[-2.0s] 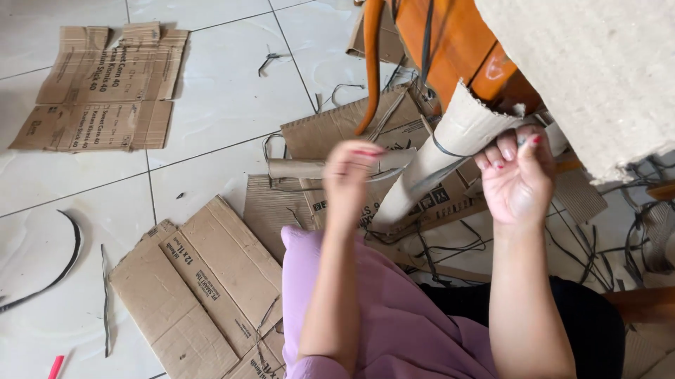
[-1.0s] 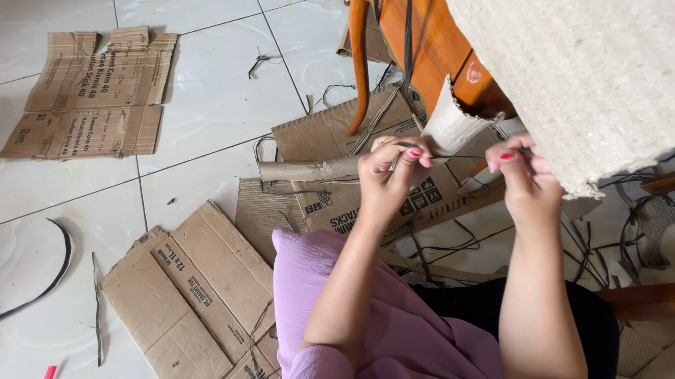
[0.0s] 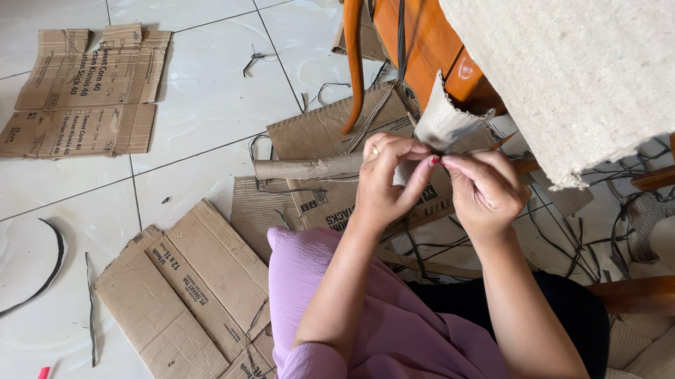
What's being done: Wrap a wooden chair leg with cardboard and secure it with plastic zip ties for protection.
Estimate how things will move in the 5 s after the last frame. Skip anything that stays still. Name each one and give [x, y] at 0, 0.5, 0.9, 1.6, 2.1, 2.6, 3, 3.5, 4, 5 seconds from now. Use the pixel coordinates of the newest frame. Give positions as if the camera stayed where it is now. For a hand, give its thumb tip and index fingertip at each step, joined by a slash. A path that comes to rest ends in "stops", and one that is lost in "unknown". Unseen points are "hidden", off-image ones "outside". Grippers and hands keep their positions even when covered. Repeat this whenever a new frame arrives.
gray plastic tie strip: [439, 156] [437, 153] [430, 150] [425, 147] [429, 152] [435, 156] stops
gray plastic tie strip: hidden hidden hidden hidden hidden hidden [416, 244] [424, 223] [448, 208] [411, 178]
pale cardboard sleeve: [445, 124] [445, 124] [445, 124] [445, 124] [445, 124] [445, 124] [445, 124] [445, 124] [428, 159] [417, 140]
left hand: [433, 159]/[423, 148] [428, 165]/[423, 157] [427, 159]/[423, 167] [425, 152]/[420, 164] [408, 154]/[406, 154] [388, 233]/[376, 227] [391, 242]/[381, 244] [387, 233]/[376, 232] [418, 180]/[395, 161] [402, 156]/[380, 116]
right hand: [448, 152]/[446, 158] [450, 151]/[449, 154] [447, 155]/[438, 159] [442, 153]/[436, 156] [465, 147]/[460, 148] [450, 218]/[451, 193] [430, 242]/[429, 239] [433, 232]/[434, 231] [449, 201]/[450, 200] [389, 171]/[409, 151]

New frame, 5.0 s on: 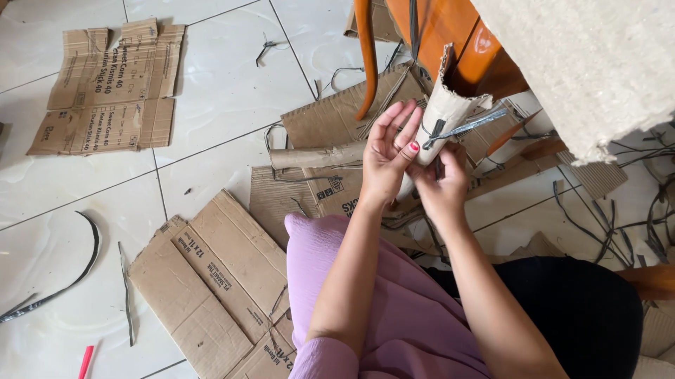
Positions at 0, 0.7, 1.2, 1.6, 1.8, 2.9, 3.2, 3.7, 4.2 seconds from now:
gray plastic tie strip: [430, 166] [406, 140] [395, 144] [383, 160] [435, 184] [448, 174] [453, 171] [452, 178] [450, 159]
left hand: [421, 145]/[398, 104] [416, 143]/[415, 122] [405, 140]/[412, 140] [393, 159]/[396, 167] [436, 185]/[435, 193] [419, 167]/[425, 167] [420, 165]/[432, 170] [421, 164]/[435, 168] [434, 163]/[436, 162]
right hand: [407, 160]/[429, 139] [403, 160]/[415, 144] [403, 156]/[416, 133] [407, 160]/[421, 143] [423, 164]/[430, 159] [425, 159]/[428, 140] [431, 163]/[425, 149] [446, 163]/[441, 155] [454, 174]/[454, 174]

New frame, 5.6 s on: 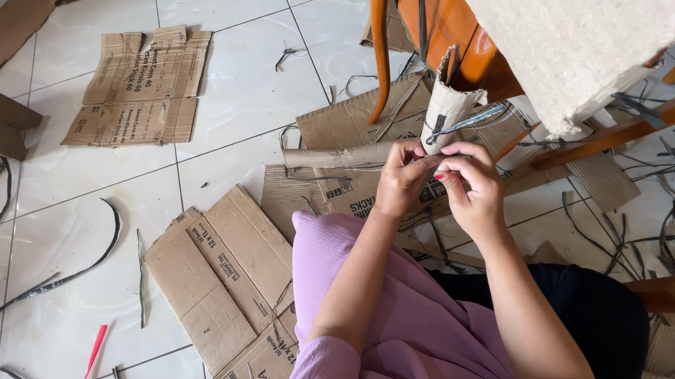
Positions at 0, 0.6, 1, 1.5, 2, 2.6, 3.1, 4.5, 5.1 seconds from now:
gray plastic tie strip: [436, 161] [440, 168] [439, 169] [432, 183] [419, 165] [434, 174] [422, 165] [435, 170] [420, 174]
left hand: [434, 159]/[439, 159] [432, 157]/[437, 160] [433, 155]/[435, 156] [430, 156]/[429, 155] [433, 158]/[431, 157] [432, 154]/[419, 146] [402, 162]/[404, 163] [433, 169]/[440, 172] [430, 167]/[428, 170]
right hand: [438, 169]/[442, 172] [447, 164]/[449, 173] [450, 175]/[453, 165] [430, 126]/[419, 136] [465, 146]/[462, 146] [424, 163]/[426, 168] [421, 163]/[428, 165] [454, 181]/[449, 166] [428, 171]/[428, 165]

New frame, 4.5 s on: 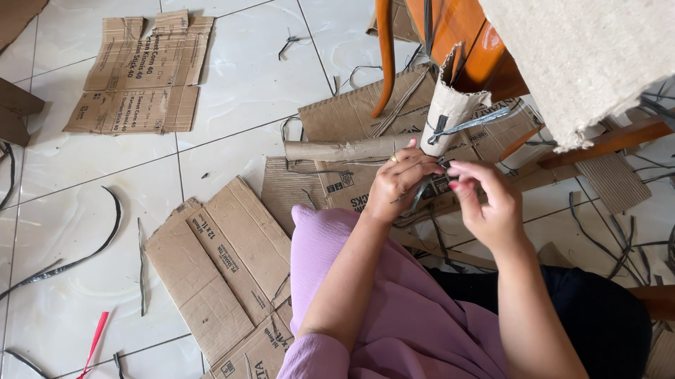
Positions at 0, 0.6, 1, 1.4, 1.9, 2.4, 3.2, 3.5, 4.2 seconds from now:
gray plastic tie strip: [437, 171] [421, 174] [436, 165] [424, 155] stops
left hand: [435, 169]/[442, 172] [432, 166]/[430, 169] [434, 164]/[430, 162] [431, 151]/[421, 147] [408, 166]/[416, 159] [438, 162]/[439, 161] [422, 171]/[428, 171] [414, 168]/[418, 170] [406, 159]/[397, 155]
right hand: [456, 183]/[451, 167] [430, 171]/[430, 165] [440, 170]/[437, 175] [438, 163]/[428, 165] [439, 159]/[438, 162] [439, 166]/[435, 166] [435, 168]/[436, 166] [433, 166]/[438, 166] [534, 161]/[538, 151]

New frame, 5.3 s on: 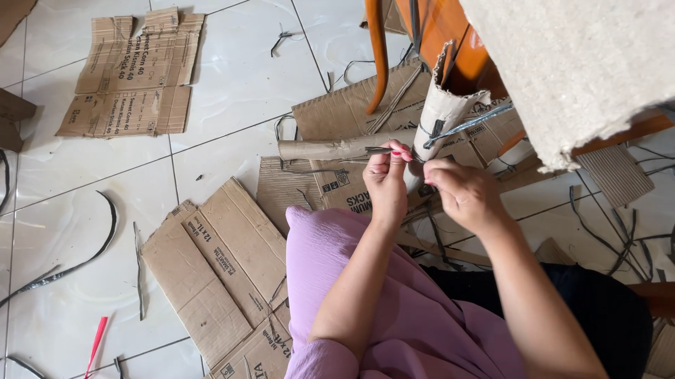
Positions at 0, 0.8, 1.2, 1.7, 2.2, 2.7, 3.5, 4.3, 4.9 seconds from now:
gray plastic tie strip: [411, 157] [423, 162] [421, 154] [428, 162] [434, 161] [429, 161] [427, 158] [424, 159] [427, 166]
left hand: [395, 144]/[403, 152] [416, 154]/[413, 146] [418, 157]/[413, 151] [425, 161]/[424, 162] [427, 162]/[428, 159] [426, 166]/[428, 165] [419, 157]/[418, 158] [415, 160]/[416, 158] [421, 179]/[421, 161]
right hand: [432, 170]/[427, 183] [434, 166]/[439, 177] [433, 165]/[437, 174] [432, 165]/[435, 173] [431, 168]/[428, 174] [431, 160]/[434, 160] [440, 163]/[439, 162] [431, 166]/[429, 164] [430, 157]/[428, 160]

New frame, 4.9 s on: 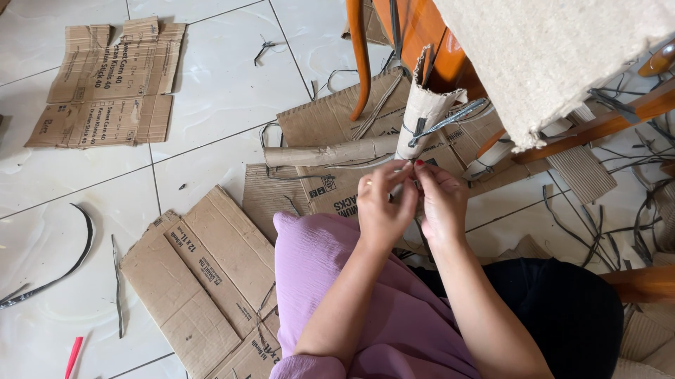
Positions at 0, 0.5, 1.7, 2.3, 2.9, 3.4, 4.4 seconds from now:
gray plastic tie strip: [411, 168] [410, 165] [405, 161] [390, 166] stops
dark plastic tie strip: hidden hidden hidden [426, 232] [426, 232] [426, 232] [461, 220]
left hand: [406, 181]/[406, 164] [406, 170]/[376, 148] [385, 175]/[377, 174] [424, 252]/[419, 245] [407, 254]/[402, 258] [391, 224]/[392, 223] [433, 242]/[429, 248]
right hand: [414, 160]/[412, 163] [416, 163]/[412, 163] [435, 168]/[437, 158] [448, 243]/[449, 235] [443, 243]/[447, 250] [439, 233]/[439, 235] [472, 230]/[473, 231]

